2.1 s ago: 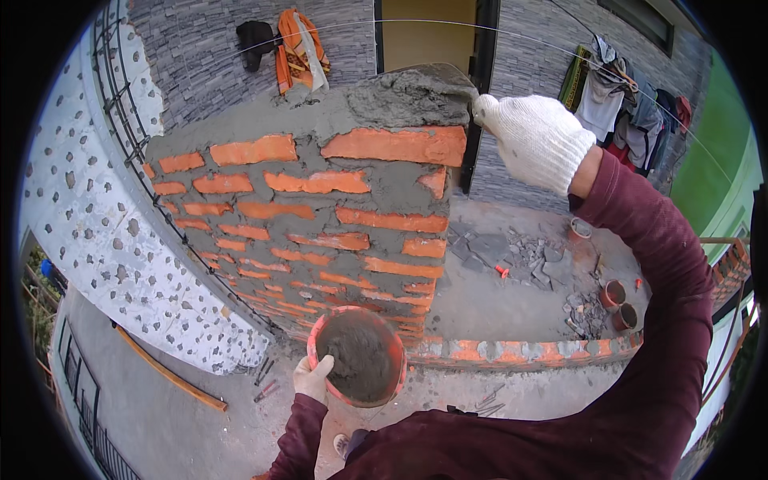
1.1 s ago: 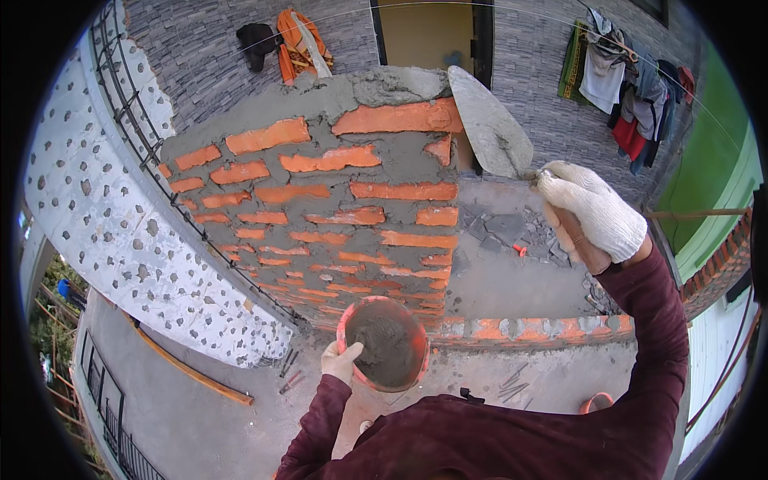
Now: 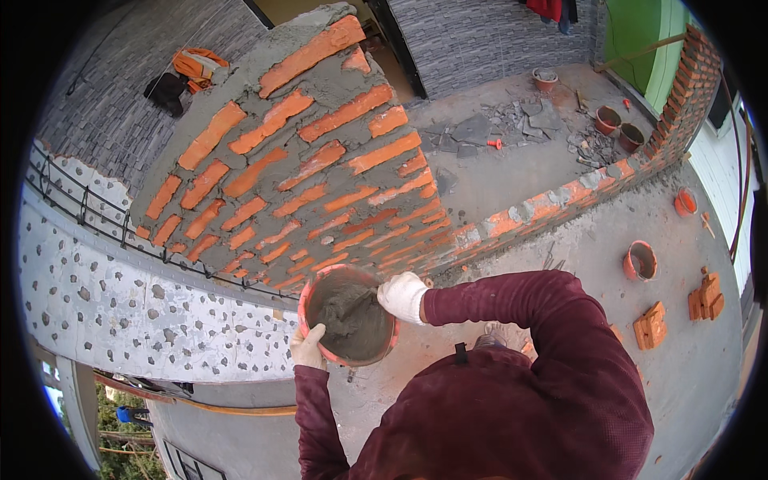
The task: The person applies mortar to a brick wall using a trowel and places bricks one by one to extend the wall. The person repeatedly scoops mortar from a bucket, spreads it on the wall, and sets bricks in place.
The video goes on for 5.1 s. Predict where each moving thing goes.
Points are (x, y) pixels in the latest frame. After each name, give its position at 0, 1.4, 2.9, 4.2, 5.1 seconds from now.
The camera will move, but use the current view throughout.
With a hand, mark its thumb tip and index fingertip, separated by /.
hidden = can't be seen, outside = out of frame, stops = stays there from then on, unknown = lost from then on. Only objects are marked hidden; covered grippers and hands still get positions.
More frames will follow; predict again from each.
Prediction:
steel trowel with wooden handle: (358, 305) (300, 335) (135, 237) (218, 169) (319, 344)
red mortar bucket: (349, 316) (335, 305) (321, 297) (320, 331) (362, 356)
left hand: (321, 328)/(316, 316) (265, 333)/(270, 338) (253, 316)/(253, 321) (262, 345)/(261, 342) (326, 394)/(324, 396)
right hand: (398, 303)/(394, 294) (322, 326)/(333, 327) (146, 247)/(160, 247) (241, 211)/(257, 197) (352, 342)/(347, 339)

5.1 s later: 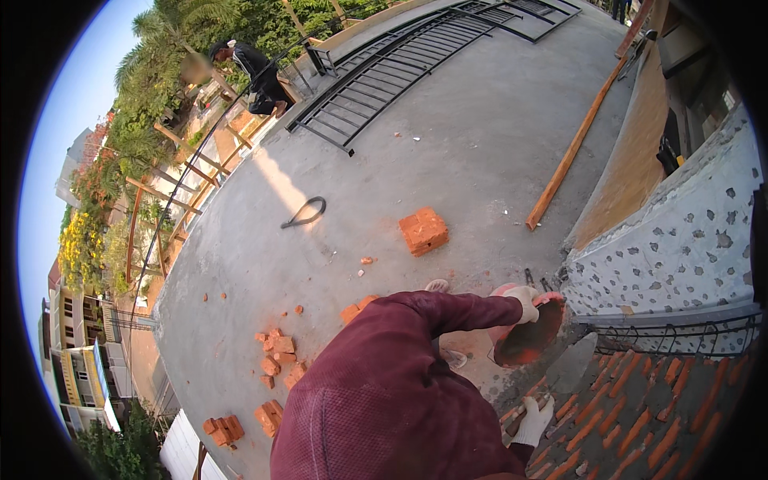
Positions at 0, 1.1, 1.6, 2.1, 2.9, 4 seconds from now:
steel trowel with wooden handle: (566, 370) (527, 313) (520, 340) (511, 336) (497, 366) (571, 286)
red mortar bucket: (528, 328) (500, 342) stops
orange clay brick: (432, 226) (432, 226) (432, 226) (432, 226) (426, 238) (550, 212)
left hand: (535, 317)/(537, 304) (472, 310)/(463, 295) (264, 185)/(252, 174) (313, 172)/(304, 149) (432, 237)/(427, 236) (549, 178)/(568, 220)
right hand: (530, 398)/(538, 394) (515, 341)/(517, 339) (508, 354)/(512, 352) (498, 352)/(501, 350) (473, 376)/(483, 378) (541, 314)/(558, 314)

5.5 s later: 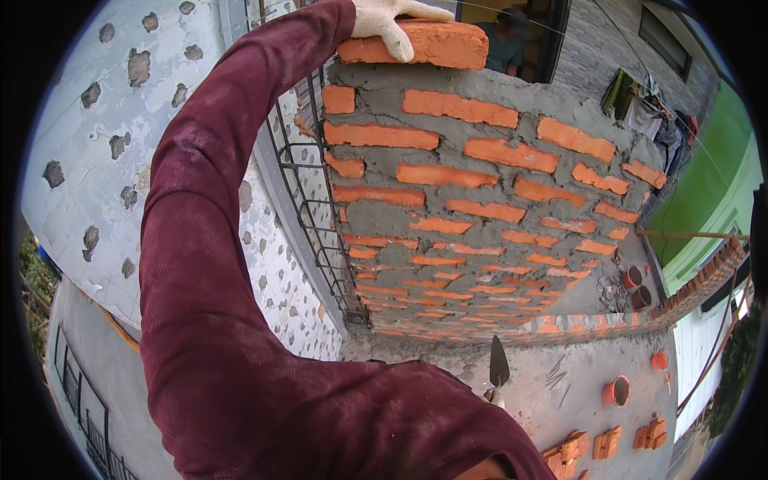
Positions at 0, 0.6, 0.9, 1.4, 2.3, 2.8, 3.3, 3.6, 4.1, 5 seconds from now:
steel trowel with wooden handle: (499, 368) (497, 347) (465, 325) (571, 25) outside outside (365, 11) (369, 5) outside hidden
orange clay brick: (414, 44) (390, 51) (389, 52) (383, 53) (403, 50) (401, 52) (397, 52) (399, 53) (394, 54) (401, 55)
left hand: (404, 66)/(448, 16) (378, 74)/(424, 32) (371, 73)/(421, 31) (342, 62)/(348, 29) (367, 50)/(357, 30) (362, 53)/(355, 32) (346, 56)/(337, 35) (348, 55)/(336, 35) (342, 55)/(330, 36) (349, 55)/(337, 37)
right hand: (479, 398)/(486, 396) (485, 380)/(492, 376) (470, 369)/(473, 360) (593, 105)/(590, 84) outside/(452, 2) outside (399, 3)/(430, 12) outside outside outside

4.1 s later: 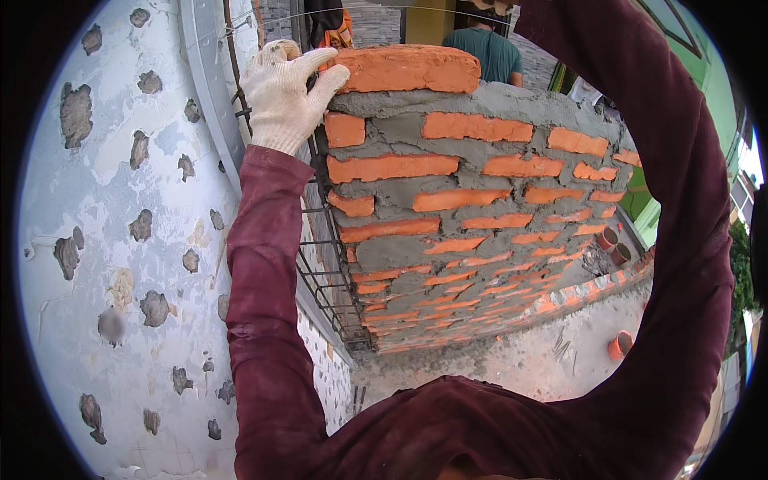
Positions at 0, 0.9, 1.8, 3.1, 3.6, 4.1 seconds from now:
steel trowel with wooden handle: (402, 4) hidden (421, 22) (414, 158) (477, 140) (466, 149)
left hand: (344, 73)/(324, 50) (352, 74)/(333, 51) (348, 69)/(334, 52) (356, 43)/(359, 34) (364, 41)/(359, 46) (336, 161)/(344, 119)
right hand: outside/(467, 3) (460, 1)/(480, 10) (465, 7)/(483, 14) (453, 230)/(462, 211) (518, 203)/(516, 184) (497, 210)/(502, 193)

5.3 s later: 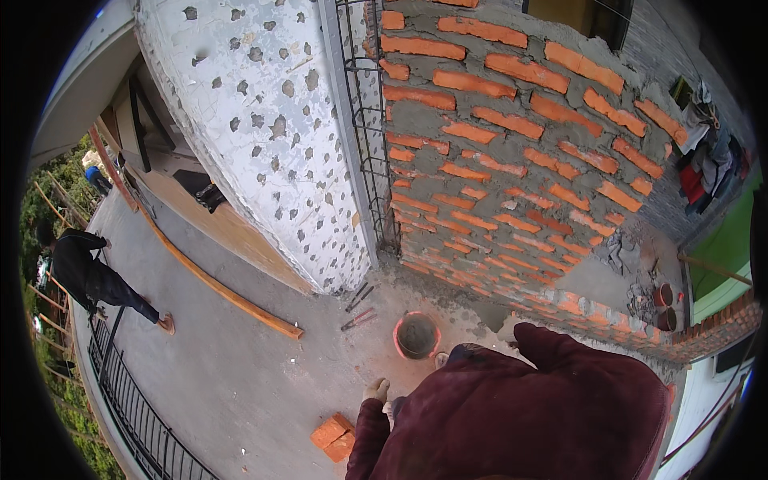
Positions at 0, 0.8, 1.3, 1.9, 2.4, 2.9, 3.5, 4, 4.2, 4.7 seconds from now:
steel trowel with wooden handle: (493, 317) (488, 342) (583, 361) (601, 319) (601, 293) (595, 295) (603, 287) (585, 255) (587, 153) outside
left hand: (385, 381)/(384, 380) (350, 416)/(350, 419) (428, 377)/(419, 378) (488, 327)/(481, 327) (520, 351)/(505, 358) (526, 351)/(511, 348) (464, 309)/(440, 305) (378, 59)/(352, 48) (380, 17)/(363, 5) outside
right hand: (499, 338)/(505, 335) (493, 374)/(492, 368) (569, 379)/(574, 380) (587, 335)/(588, 336) (591, 312)/(593, 311) (578, 295)/(579, 294) (574, 292)/(575, 291) (608, 289)/(606, 280) (627, 211)/(618, 181) (571, 8)/outside

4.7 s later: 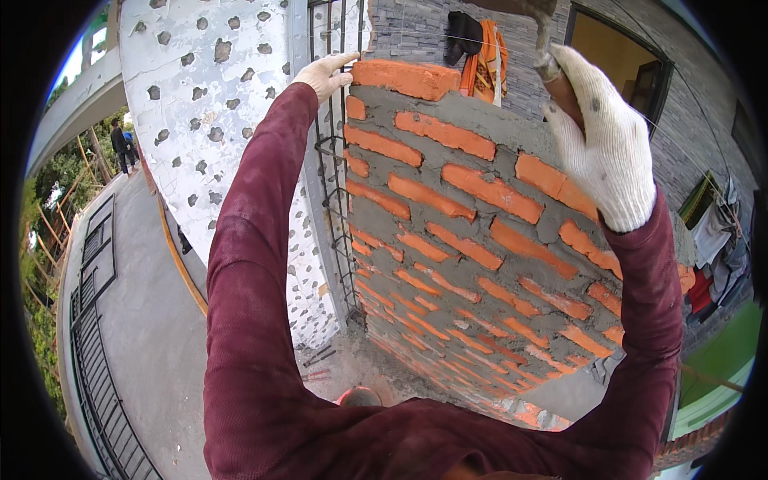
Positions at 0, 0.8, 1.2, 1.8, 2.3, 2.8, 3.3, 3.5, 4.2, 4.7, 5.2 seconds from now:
steel trowel with wooden handle: (534, 12) (434, 74) (436, 74) outside (405, 44) outside (428, 124) (450, 130) (488, 182) (442, 378) (390, 407)
orange clay brick: (406, 79) (425, 82) (424, 83) (423, 83) (420, 82) (422, 81) (415, 81) (410, 79) (388, 81) hidden hidden
left hand: (348, 76)/(355, 53) (384, 75)/(388, 59) (384, 75)/(388, 60) (385, 77)/(388, 60) (388, 77)/(389, 57) (381, 63)/(393, 56) (386, 70)/(399, 58) (382, 72)/(394, 59) (325, 196)/(332, 179) outside outside
right hand: (554, 104)/(551, 52) (438, 152)/(449, 118) (437, 153)/(451, 117) (438, 57)/(460, 25) (426, 31)/(448, 41) (455, 18)/(478, 8) (450, 182)/(463, 160) (474, 193)/(487, 169) (494, 266)/(507, 254) (431, 380)/(434, 374) (414, 427)/(415, 422)

